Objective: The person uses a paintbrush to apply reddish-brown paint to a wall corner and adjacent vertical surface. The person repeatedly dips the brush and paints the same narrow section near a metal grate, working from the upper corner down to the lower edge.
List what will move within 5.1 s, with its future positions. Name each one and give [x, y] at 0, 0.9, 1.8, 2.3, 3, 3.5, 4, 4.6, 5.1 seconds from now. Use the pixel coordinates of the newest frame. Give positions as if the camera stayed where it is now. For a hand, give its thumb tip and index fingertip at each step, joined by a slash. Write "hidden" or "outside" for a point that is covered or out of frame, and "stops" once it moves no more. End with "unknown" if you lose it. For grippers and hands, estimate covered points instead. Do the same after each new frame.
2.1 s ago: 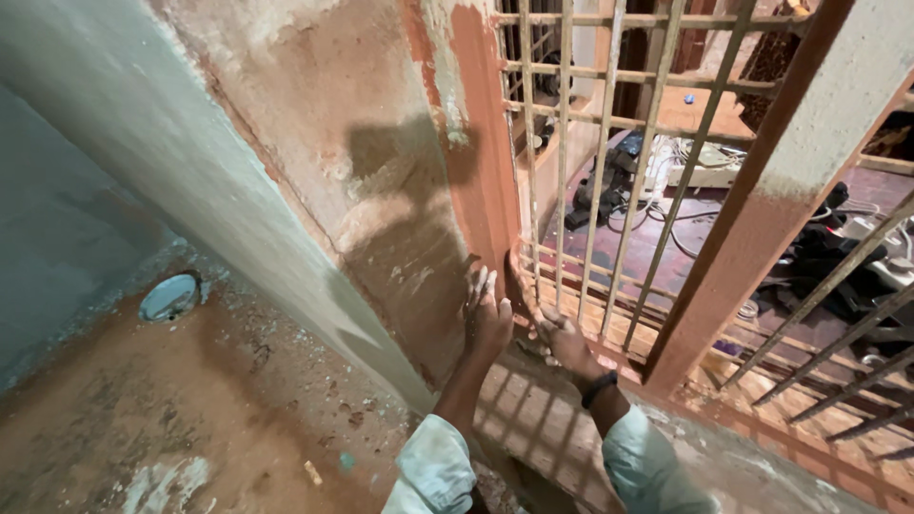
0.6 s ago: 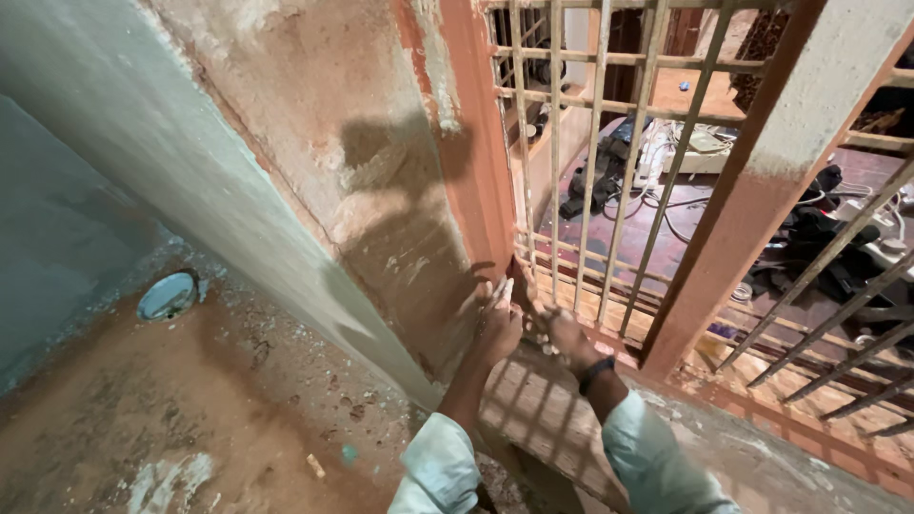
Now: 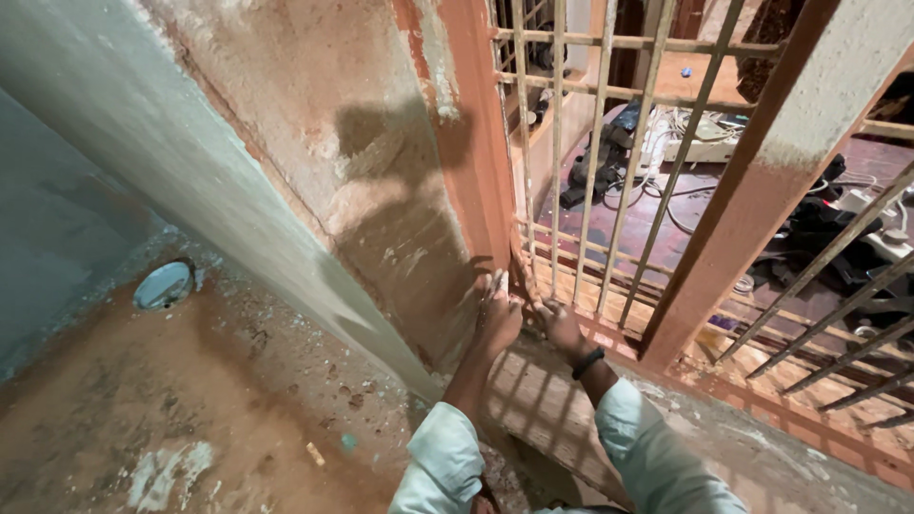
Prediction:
wooden-handled paintbrush: [530, 288] [528, 280] [530, 260] [519, 300] [527, 242] [530, 318] [529, 225] [524, 317] [497, 317]
left hand: [518, 290]/[505, 257] [508, 296]/[499, 263] [501, 294]/[490, 261] [496, 297]/[481, 267] [487, 297]/[471, 267] [487, 302]/[474, 274] [484, 294]/[474, 265] [486, 302]/[474, 271] [473, 309]/[464, 278]
right hand: [524, 288]/[516, 289] [531, 300]/[523, 285] [541, 276]/[529, 263] [526, 304]/[514, 318] [545, 266]/[529, 273] [529, 310]/[517, 318] [552, 254]/[535, 248] [531, 322]/[522, 325] [499, 334]/[497, 319]

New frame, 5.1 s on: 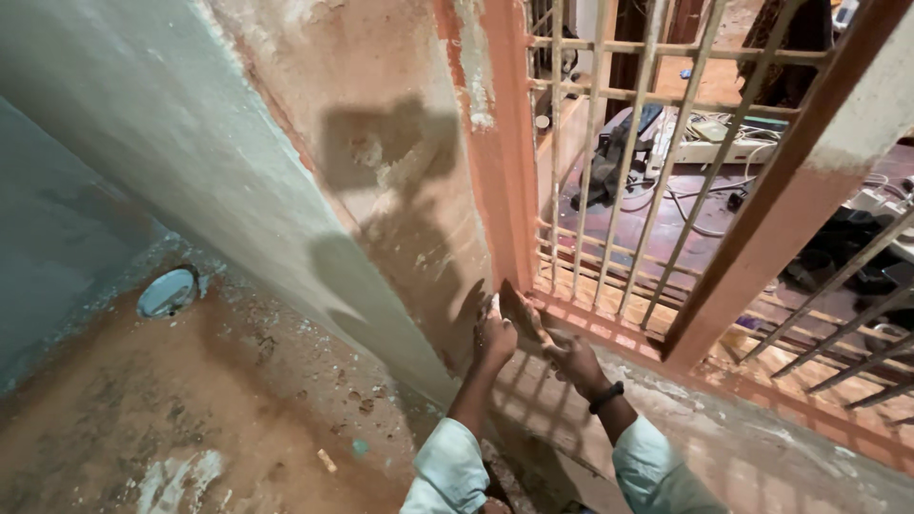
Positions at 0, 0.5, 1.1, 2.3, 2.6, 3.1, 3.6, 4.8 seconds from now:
wooden-handled paintbrush: [531, 320] [541, 314] [556, 311] [557, 293] [554, 298] [568, 316] [544, 328] [551, 283]
left hand: [506, 313]/[496, 282] [504, 318]/[496, 287] [524, 321]/[510, 292] [528, 320]/[515, 290] [528, 323]/[516, 292] [531, 327]/[517, 295] [528, 332]/[515, 300] [520, 324]/[504, 296]
right hand: [534, 337]/[530, 322] [544, 322]/[534, 319] [556, 318]/[546, 308] [558, 307]/[552, 294] [551, 311]/[544, 300] [567, 322]/[557, 314] [538, 340]/[533, 333] [562, 316]/[559, 280]

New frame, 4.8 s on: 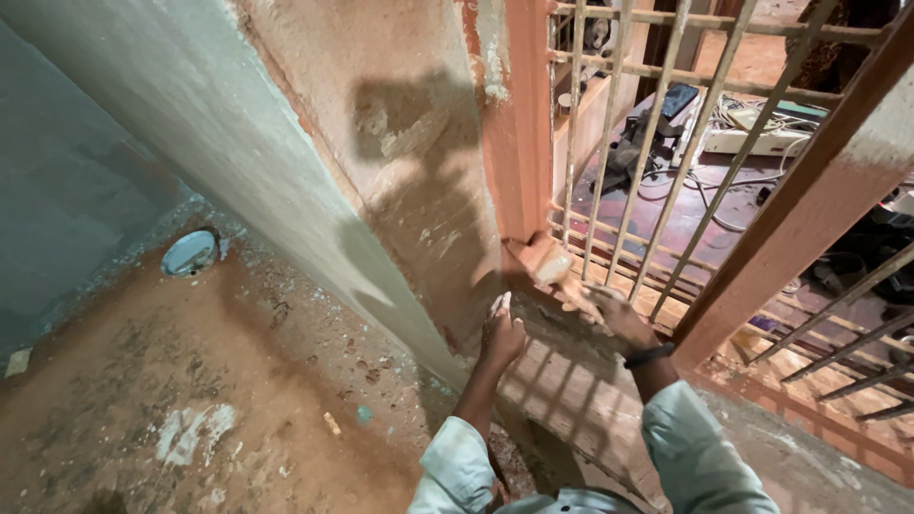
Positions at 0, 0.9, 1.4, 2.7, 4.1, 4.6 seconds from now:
wooden-handled paintbrush: [556, 270] [564, 276] [562, 262] [540, 293] [480, 294] [481, 263]
left hand: [520, 309]/[507, 279] [530, 309]/[514, 276] [536, 317]/[520, 281] [498, 291]/[494, 262] [465, 280]/[455, 252] [441, 277]/[448, 257]
right hand: [564, 304]/[564, 267] [575, 305]/[566, 280] [578, 298]/[574, 270] [549, 306]/[535, 296] [477, 301]/[477, 290] [484, 296]/[493, 274]

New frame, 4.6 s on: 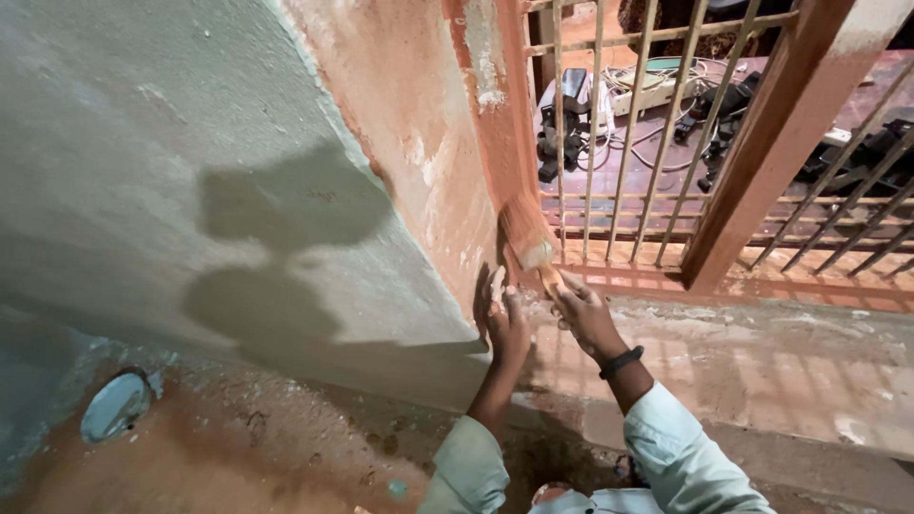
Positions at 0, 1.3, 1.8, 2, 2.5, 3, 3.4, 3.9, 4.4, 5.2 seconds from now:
wooden-handled paintbrush: [538, 257] [535, 279] [546, 311] [545, 302] [545, 301] [539, 286] [547, 314] [548, 273] [537, 237] [563, 219]
left hand: [509, 284]/[501, 265] [508, 280]/[504, 261] [508, 281]/[500, 263] [511, 279]/[505, 262] [507, 286]/[499, 269] [507, 290]/[502, 274] [513, 293]/[510, 277] [513, 280]/[503, 260] [518, 270]/[507, 258] [516, 256]/[522, 269]
right hand: [558, 285]/[551, 264] [543, 299]/[540, 273] [551, 316]/[543, 309] [546, 300]/[531, 301] [544, 308]/[531, 307] [539, 292]/[528, 280] [551, 316]/[536, 310] [560, 295]/[551, 278] [546, 251]/[532, 245] [580, 262]/[559, 213]

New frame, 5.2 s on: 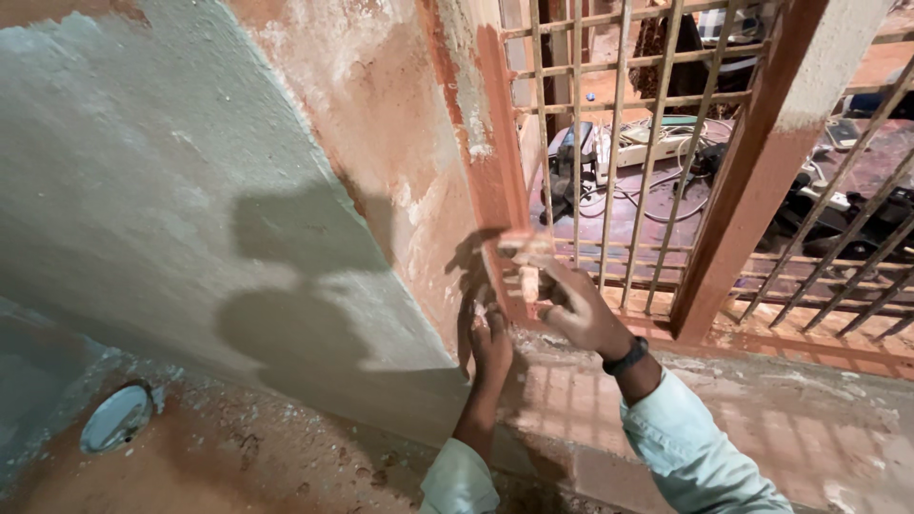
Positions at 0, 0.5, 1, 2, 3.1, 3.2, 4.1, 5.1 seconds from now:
wooden-handled paintbrush: [527, 264] [535, 249] [530, 219] [510, 162] [512, 180] [510, 179] [515, 200] [497, 208]
left hand: [497, 296]/[504, 309] [496, 284]/[487, 268] [501, 268]/[486, 240] [480, 230]/[459, 194] [487, 234]/[470, 200] [490, 233]/[473, 199] [489, 238]/[470, 202] [471, 236]/[453, 198]
right hand: [541, 304]/[523, 258] [547, 282]/[548, 255] [543, 247]/[547, 226] [516, 182]/[517, 162] [522, 219]/[522, 199] [521, 222]/[519, 200] [522, 222]/[520, 207] [513, 249]/[491, 227]

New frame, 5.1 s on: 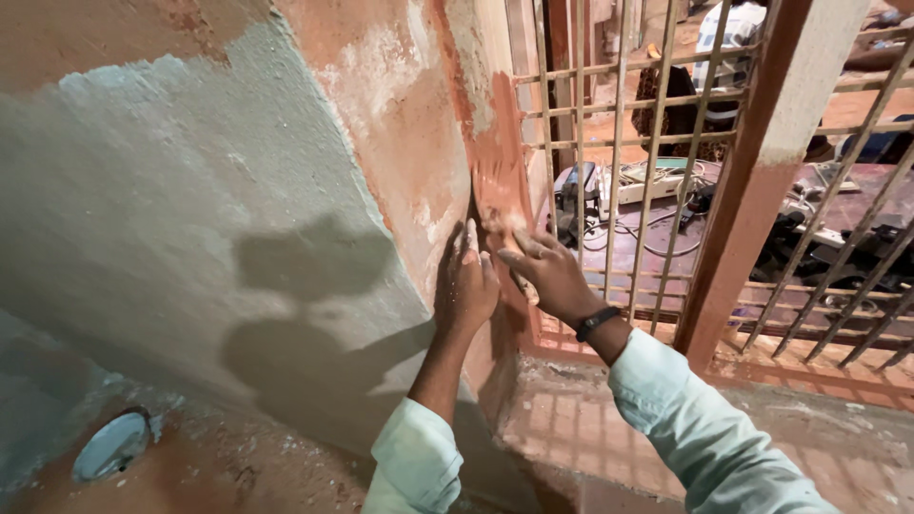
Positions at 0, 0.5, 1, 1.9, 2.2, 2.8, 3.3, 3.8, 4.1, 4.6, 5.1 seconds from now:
wooden-handled paintbrush: [507, 230] [547, 188] [552, 196] [527, 202] [537, 200] [520, 222] [523, 229] [525, 254] [531, 283] [535, 222] [549, 328]
left hand: [484, 256]/[467, 220] [475, 211]/[467, 181] [470, 203]/[466, 159] [474, 210]/[468, 177] [476, 207]/[467, 175] [476, 212]/[467, 184] [474, 218]/[466, 201] [475, 212]/[468, 200] [479, 217]/[471, 199] [490, 237]/[475, 218] [495, 277]/[486, 248]
right hand: [522, 269]/[502, 248] [558, 207]/[556, 190] [555, 205]/[557, 187] [545, 221]/[542, 208] [548, 207]/[544, 194] [535, 258]/[519, 237] [533, 260]/[519, 238] [542, 300]/[520, 280] [546, 315]/[527, 294] [559, 263]/[537, 244] [558, 356]/[536, 326]

